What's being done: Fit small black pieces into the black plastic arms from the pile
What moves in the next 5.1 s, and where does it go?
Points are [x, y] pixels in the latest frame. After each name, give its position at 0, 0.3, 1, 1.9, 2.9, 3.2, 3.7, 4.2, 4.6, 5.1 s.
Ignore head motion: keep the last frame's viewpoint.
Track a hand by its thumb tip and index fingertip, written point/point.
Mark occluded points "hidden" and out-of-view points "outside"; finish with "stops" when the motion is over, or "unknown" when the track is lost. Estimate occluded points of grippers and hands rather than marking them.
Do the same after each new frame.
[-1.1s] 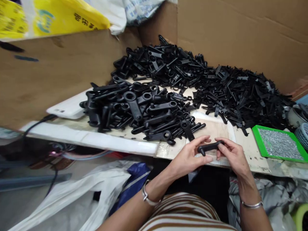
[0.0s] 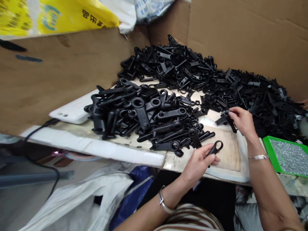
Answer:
black plastic arm with ring end: [214, 150] [215, 150] [215, 149] [218, 154] [220, 161] [226, 163] hidden hidden hidden hidden
small black ring insert: [227, 114] [236, 140] [232, 144] [222, 146] hidden hidden hidden hidden hidden hidden
left hand: [221, 155]/[221, 146] [222, 156]/[220, 145] [223, 158]/[220, 141] [222, 162]/[222, 143] [224, 168]/[225, 151] [220, 170]/[228, 158] [187, 138]/[198, 129] [183, 136]/[198, 121] [188, 137]/[200, 121] [188, 136]/[200, 120]
right hand: [229, 114]/[227, 112] [239, 136]/[235, 134] [232, 148]/[229, 139] [222, 150]/[221, 143] [223, 164]/[223, 157] [223, 164]/[220, 159] [230, 131]/[231, 118] [224, 112]/[222, 102] [244, 116]/[239, 107] [241, 129]/[246, 119]

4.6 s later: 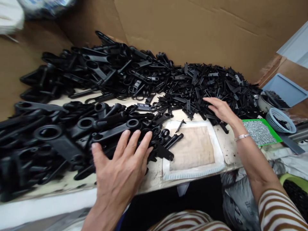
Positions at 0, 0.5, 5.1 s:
left hand: [149, 149]/[154, 129] [148, 148]/[151, 129] [177, 172]/[189, 162]
right hand: [210, 108]/[203, 100] [212, 120]/[215, 109] [239, 135]/[235, 129]

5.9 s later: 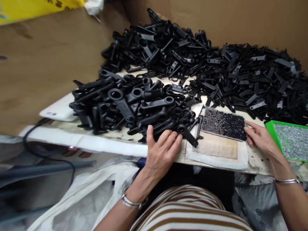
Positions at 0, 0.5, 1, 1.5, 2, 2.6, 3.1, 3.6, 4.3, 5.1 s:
black plastic arm with ring end: [189, 137] [189, 137] [192, 145] [214, 152] [211, 154] [211, 155] [221, 156] [221, 156] [213, 155] [218, 157]
left hand: [178, 142]/[182, 138] [182, 144]/[192, 138] [185, 144]/[192, 138] [205, 151]/[208, 145] [205, 157]/[207, 150] [204, 161]/[210, 160] [198, 136]/[200, 134] [195, 133]/[197, 132] [206, 154]/[210, 148] [212, 157]/[217, 159]

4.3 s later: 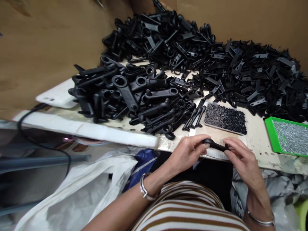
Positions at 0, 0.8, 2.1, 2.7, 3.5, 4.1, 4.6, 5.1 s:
black plastic arm with ring end: [216, 146] [221, 148] [222, 150] [217, 137] [220, 147] stops
left hand: [209, 145]/[213, 140] [214, 148]/[219, 151] [183, 131]/[196, 124] [185, 135]/[198, 125] [211, 140]/[213, 142] [208, 144]/[212, 142] [207, 145]/[212, 144] [208, 146]/[212, 145]
right hand: [226, 149]/[224, 141] [225, 145]/[228, 133] [229, 149]/[229, 144] [226, 147]/[223, 143] [247, 125]/[245, 120] [220, 105]/[216, 102] [211, 92]/[210, 95] [234, 85]/[230, 87]

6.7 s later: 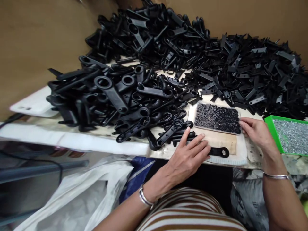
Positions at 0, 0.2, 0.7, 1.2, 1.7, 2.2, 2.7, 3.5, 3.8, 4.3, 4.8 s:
tiny black pin: hidden hidden hidden hidden hidden hidden hidden [248, 146] [236, 157] [238, 162] [229, 168]
left hand: [208, 155]/[210, 149] [204, 153]/[210, 150] [192, 155]/[198, 150] [179, 145]/[189, 139] [183, 145]/[192, 141] [220, 157]/[229, 157] [210, 152]/[219, 153] [220, 155]/[221, 155] [227, 163]/[227, 161] [229, 170]/[227, 166] [233, 173]/[228, 166]
right hand: [240, 122]/[237, 121] [239, 120]/[238, 117] [214, 122]/[211, 120] [214, 123]/[212, 121] [224, 121]/[219, 120] [224, 154]/[223, 163] [234, 119]/[231, 117] [247, 149]/[248, 144] [237, 159]/[237, 153] [239, 164]/[238, 159] [231, 170]/[234, 165]

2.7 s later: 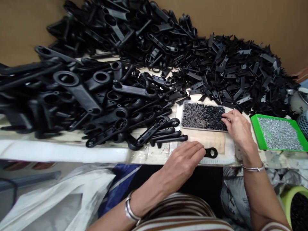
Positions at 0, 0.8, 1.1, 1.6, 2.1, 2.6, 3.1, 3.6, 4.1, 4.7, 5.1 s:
tiny black pin: hidden [234, 145] [223, 157] [224, 162] [215, 169] [213, 167] [213, 166] [208, 174] [218, 159] [212, 156] [206, 156]
left hand: [197, 154]/[206, 154] [206, 156]/[207, 156] [214, 163]/[213, 161] [215, 171]/[214, 166] [219, 173]/[214, 167] [217, 175]/[213, 167] [213, 172]/[213, 169] [208, 179]/[210, 178] [199, 163]/[205, 160] [201, 160]/[204, 161] [202, 161]/[204, 160]
right hand: [222, 118]/[220, 116] [234, 147]/[235, 143] [224, 158]/[224, 152] [225, 164]/[224, 159] [218, 170]/[220, 165] [214, 167]/[214, 165] [215, 167]/[213, 165] [212, 176]/[207, 178] [220, 162]/[218, 164] [215, 159]/[210, 159] [207, 159]/[204, 160]

